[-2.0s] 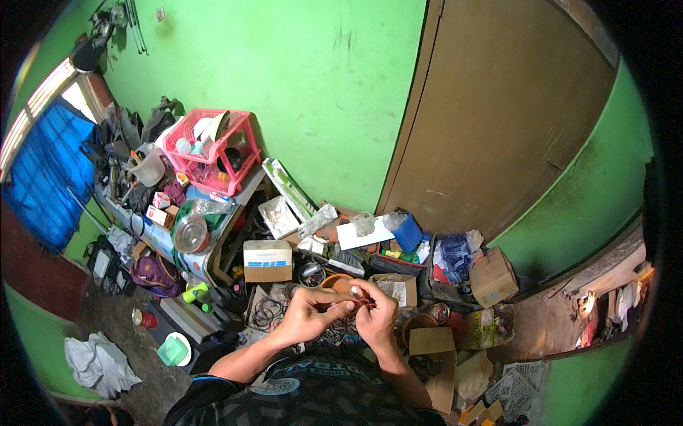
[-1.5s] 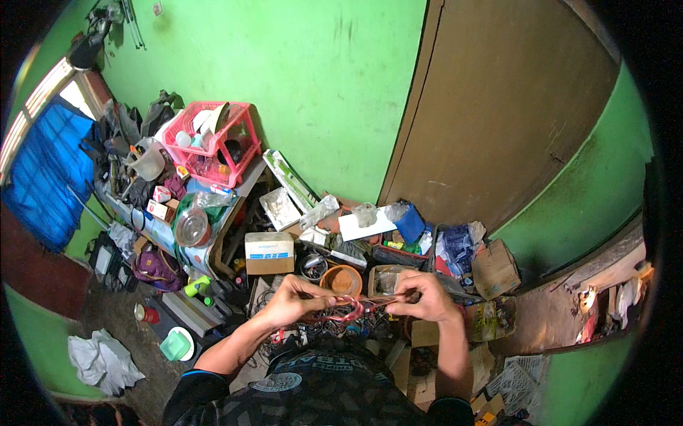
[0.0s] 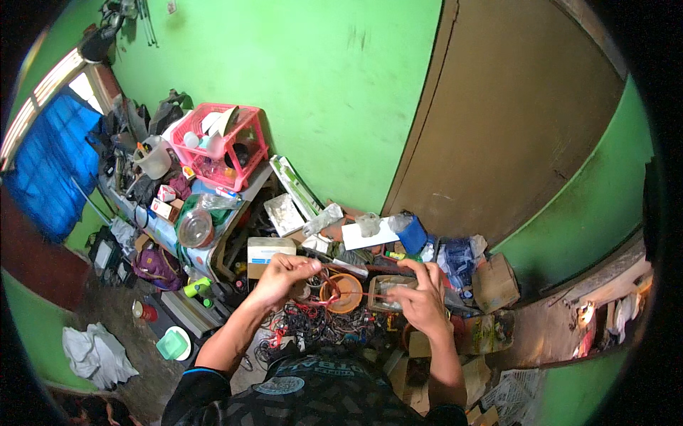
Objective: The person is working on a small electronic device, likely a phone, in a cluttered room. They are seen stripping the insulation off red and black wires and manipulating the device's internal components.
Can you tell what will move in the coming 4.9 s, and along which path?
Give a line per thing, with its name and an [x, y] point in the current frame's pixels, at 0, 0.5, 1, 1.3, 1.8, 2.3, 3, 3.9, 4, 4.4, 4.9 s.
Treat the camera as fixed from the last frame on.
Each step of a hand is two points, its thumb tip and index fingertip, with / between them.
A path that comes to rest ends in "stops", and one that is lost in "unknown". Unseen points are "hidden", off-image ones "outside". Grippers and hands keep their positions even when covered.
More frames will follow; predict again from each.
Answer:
coil of red and black wire: [320, 289] [293, 266] [287, 266] [258, 249] [306, 258] [300, 262] [330, 274] [343, 287] [345, 287] [299, 260] [328, 273]
left hand: [314, 261]/[317, 273] [288, 247]/[288, 252] [270, 249]/[271, 257] [241, 225]/[242, 233] [289, 233]/[293, 241] [289, 237]/[292, 241] [333, 253]/[334, 258] [342, 261]/[344, 267] [347, 264]/[347, 271] [280, 230]/[284, 238] [331, 253]/[334, 258]
right hand: [395, 298]/[396, 292] [470, 314]/[472, 308] [519, 302]/[513, 301] [467, 317]/[466, 309] [411, 298]/[414, 295] [367, 294]/[362, 289] [340, 299]/[341, 289] [369, 301]/[367, 294] [359, 300]/[356, 295] [452, 314]/[451, 307] [402, 308]/[403, 303]

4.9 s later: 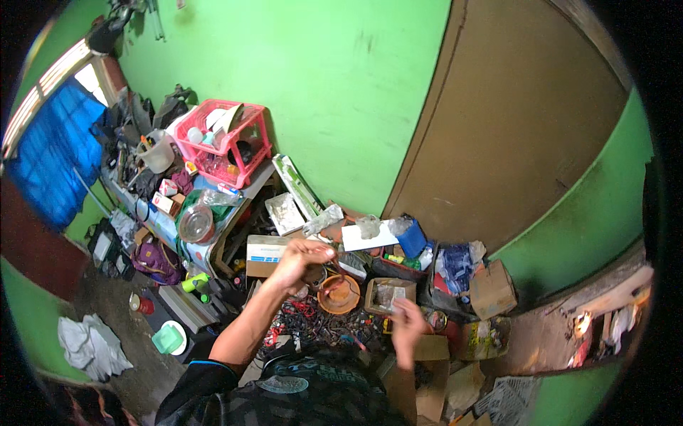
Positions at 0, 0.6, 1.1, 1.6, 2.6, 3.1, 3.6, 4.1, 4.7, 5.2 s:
coil of red and black wire: [326, 273] [270, 239] [337, 291] [336, 282] [349, 289] [354, 304] [364, 321] [343, 296] [336, 279] [307, 259]
left hand: [329, 252]/[332, 257] [259, 212]/[262, 221] [345, 281]/[346, 279] [341, 269]/[343, 268] [350, 291]/[348, 286] [342, 296]/[338, 296] [348, 323]/[357, 320] [332, 280]/[336, 277] [324, 264]/[328, 261] [296, 240]/[294, 238]
right hand: [398, 309]/[399, 304] [473, 348]/[476, 344] [368, 289]/[370, 271] [349, 300]/[352, 294] [374, 291]/[378, 271] [424, 275]/[444, 262] [446, 250]/[443, 250] [456, 256]/[456, 254] [417, 295]/[424, 285] [506, 294]/[498, 295]

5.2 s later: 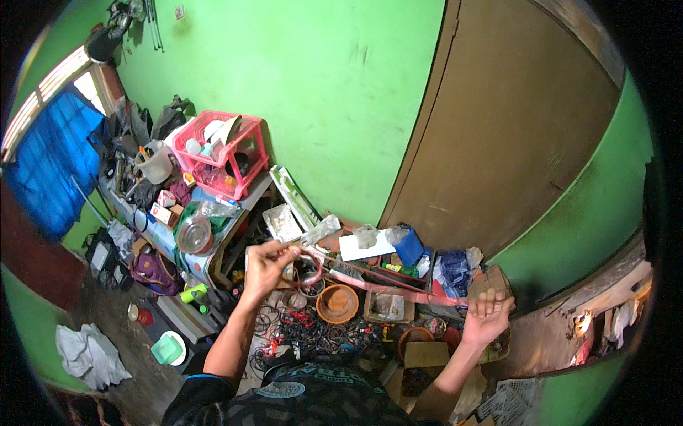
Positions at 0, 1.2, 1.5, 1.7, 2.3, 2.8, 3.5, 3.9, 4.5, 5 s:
coil of red and black wire: [307, 268] [326, 277] [291, 263] [313, 278] [357, 304] [296, 250] [358, 279] [310, 243] [315, 243] [282, 201]
left hand: [297, 250]/[295, 248] [320, 259]/[321, 257] [279, 242]/[282, 246] [305, 255]/[306, 256] [364, 291]/[363, 286] [293, 229]/[294, 230] [365, 269]/[366, 264] [318, 229]/[319, 225] [312, 224]/[312, 223] [259, 168]/[259, 169]
right hand: [504, 298]/[496, 300] [383, 310]/[379, 307] [505, 356]/[507, 356] [472, 339]/[481, 337] [332, 312]/[338, 290] [442, 331]/[437, 325] [357, 296]/[361, 286] [388, 305]/[385, 306] [420, 305]/[419, 301] [453, 352]/[456, 351]

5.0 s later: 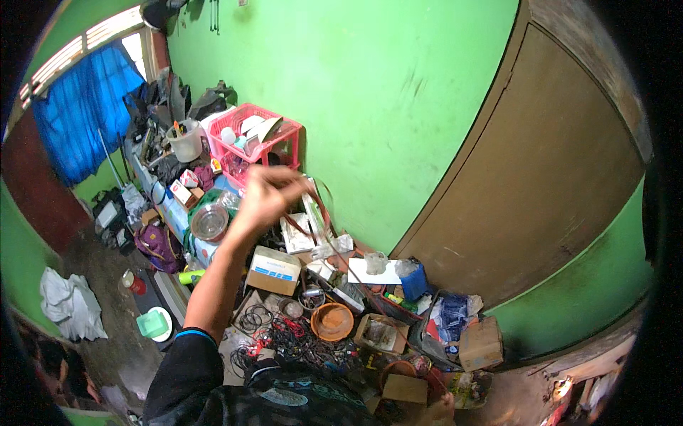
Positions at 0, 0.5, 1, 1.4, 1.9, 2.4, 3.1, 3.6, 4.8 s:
coil of red and black wire: [309, 213] [358, 265] [357, 285] [323, 252] [347, 276] [352, 308] [358, 315] [363, 315] [378, 328]
left hand: [303, 181]/[302, 181] [368, 254]/[367, 248] [362, 265]/[361, 261] [326, 233]/[325, 230] [354, 256]/[351, 256] [356, 305]/[358, 293] [360, 309]/[361, 301] [360, 308]/[358, 305] [367, 329]/[372, 323]
right hand: [434, 391]/[437, 391] [384, 314]/[388, 303] [359, 320]/[357, 316] [408, 392]/[412, 391] [362, 321]/[357, 318] [386, 322]/[395, 308] [365, 326]/[369, 323] [365, 327]/[370, 323] [406, 307]/[429, 296]

